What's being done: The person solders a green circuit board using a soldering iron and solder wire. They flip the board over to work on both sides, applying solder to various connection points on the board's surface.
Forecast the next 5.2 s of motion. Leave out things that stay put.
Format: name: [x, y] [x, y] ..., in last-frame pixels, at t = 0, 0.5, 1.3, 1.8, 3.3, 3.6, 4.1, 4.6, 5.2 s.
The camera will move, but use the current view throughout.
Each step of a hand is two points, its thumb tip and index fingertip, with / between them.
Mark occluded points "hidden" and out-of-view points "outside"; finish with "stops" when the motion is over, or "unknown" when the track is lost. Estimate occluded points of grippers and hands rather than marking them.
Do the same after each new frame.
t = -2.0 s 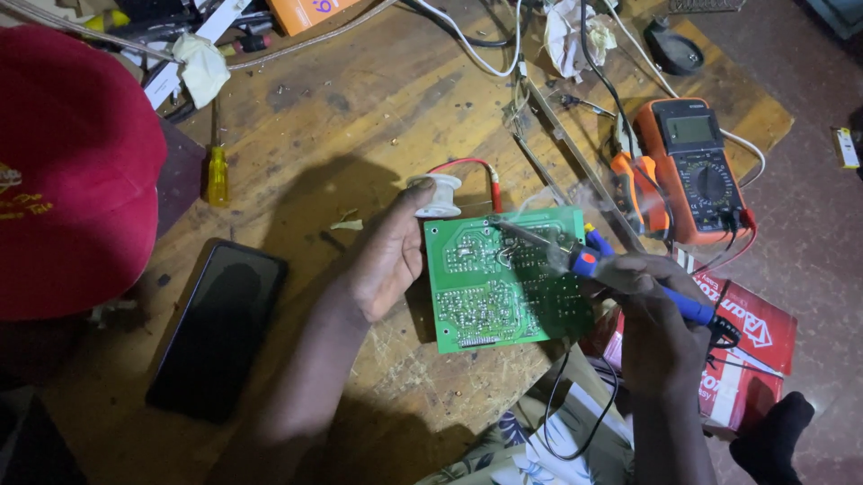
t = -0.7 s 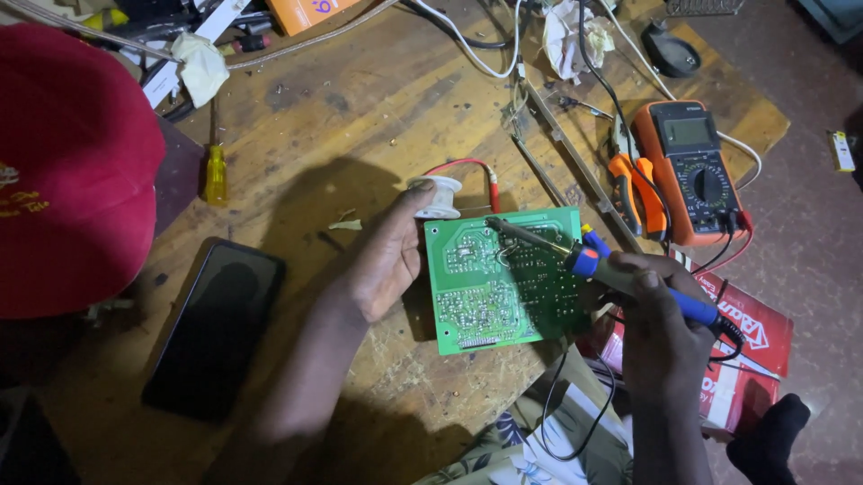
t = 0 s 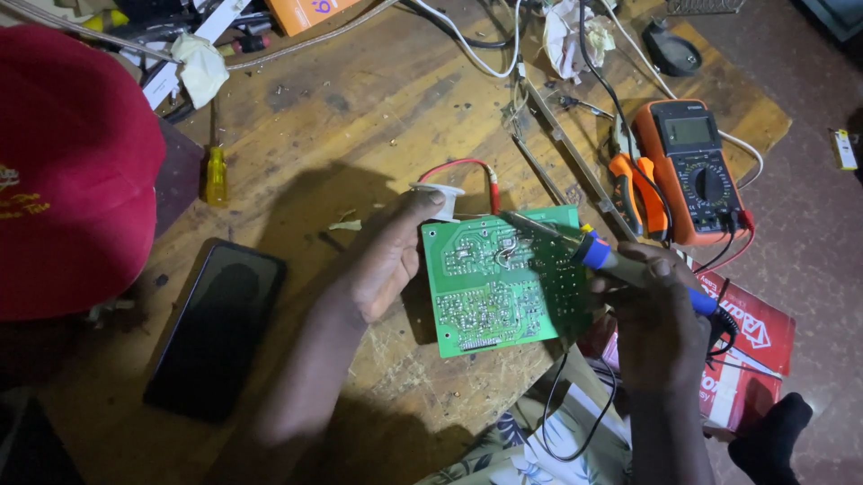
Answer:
blue and grey soldering iron: [614, 263] [610, 266] [604, 273] [597, 270] [600, 273] [600, 274] [610, 271] [606, 278] [605, 282]
left hand: [437, 198]/[454, 198] [435, 197]/[453, 201] [429, 198]/[444, 206] [435, 198]/[451, 207] [429, 194]/[447, 204] [431, 197]/[447, 204] [429, 196]/[446, 203] [433, 201]/[450, 210] [448, 210]/[455, 221]
right hand: [660, 267]/[622, 254] [655, 272]/[622, 260] [642, 276]/[612, 267] [635, 274]/[603, 264] [641, 279]/[611, 265] [640, 278]/[607, 264] [655, 277]/[619, 261] [645, 276]/[614, 271] [641, 279]/[610, 274]

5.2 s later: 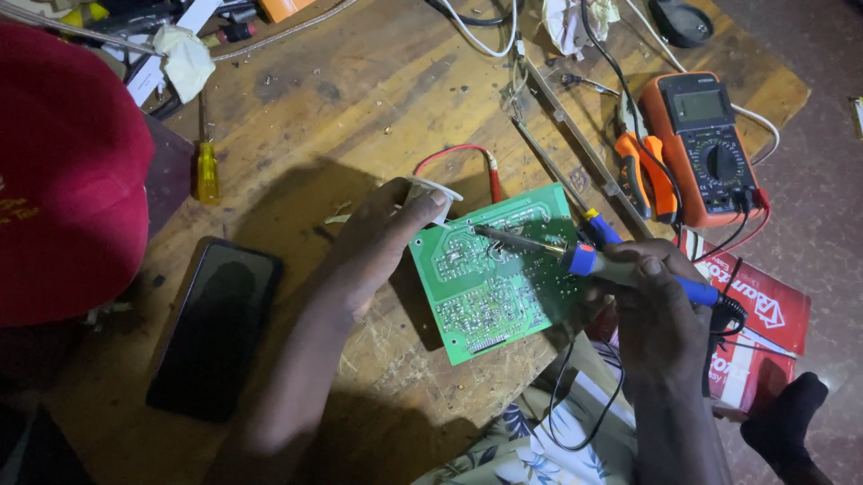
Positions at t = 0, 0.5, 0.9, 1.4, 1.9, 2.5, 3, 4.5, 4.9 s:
white solder wire spool: [430, 199] [430, 199] [432, 204] [440, 203] [445, 205] [440, 202] [392, 186] [363, 165] [363, 165]
left hand: [440, 196]/[450, 208] [441, 196]/[451, 209] [449, 205]/[451, 213] [459, 206]/[451, 220] [465, 211]/[452, 228] [460, 207]/[448, 221] [411, 182]/[410, 180] [458, 243]/[466, 211] [458, 242]/[464, 212]

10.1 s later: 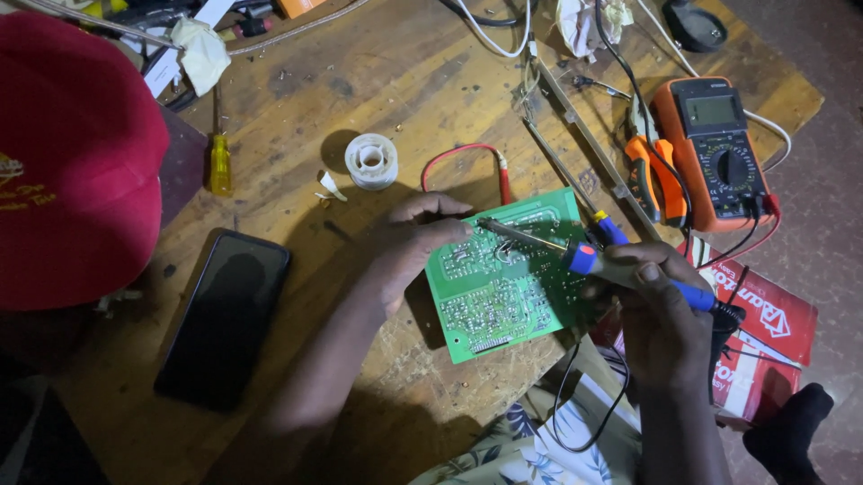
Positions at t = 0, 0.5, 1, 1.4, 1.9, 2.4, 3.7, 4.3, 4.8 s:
blue and grey soldering iron: [603, 267] [604, 265] [613, 263] [608, 264] [601, 268] [609, 268] [785, 189] [766, 182] [682, 262]
left hand: [470, 229]/[473, 210] [470, 230]/[471, 211] [470, 230]/[468, 211] [471, 233]/[475, 212] [473, 243]/[471, 210] [472, 240]/[472, 210] [473, 244]/[474, 211] [472, 239]/[478, 202] [456, 218]/[471, 205]
right hand: [643, 272]/[612, 257] [644, 272]/[611, 258] [660, 271]/[625, 260] [650, 270]/[619, 258] [635, 271]/[610, 260] [651, 272]/[620, 259] [859, 211]/[813, 202] [836, 204]/[799, 182] [736, 253]/[710, 252]

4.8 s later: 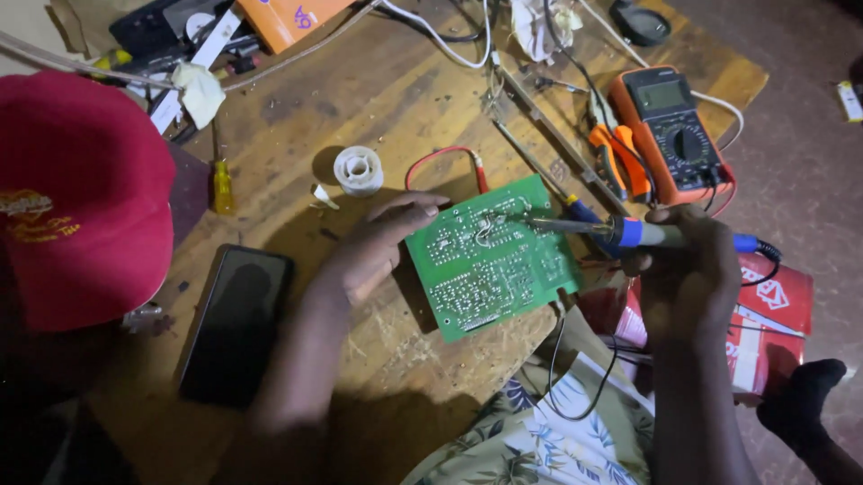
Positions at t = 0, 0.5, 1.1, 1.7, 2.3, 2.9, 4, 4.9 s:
green circuit board: [491, 257] [492, 257] [492, 258] [494, 262] [489, 285] [476, 291] stops
blue and grey soldering iron: [645, 233] [637, 247] [618, 238] [610, 212] [611, 217] [621, 249] [608, 252] [606, 252]
left hand: [432, 214]/[447, 203] [427, 225]/[441, 210] [430, 228]/[442, 210] [449, 234]/[448, 207] [463, 238]/[447, 221] [466, 250]/[471, 216] [469, 254]/[473, 227] [468, 253]/[472, 226]
right hand: [690, 218]/[667, 221] [676, 222]/[646, 236] [654, 221]/[637, 226] [659, 222]/[623, 190] [661, 222]/[624, 193] [661, 242]/[621, 239] [641, 243]/[617, 246] [639, 240]/[612, 241]

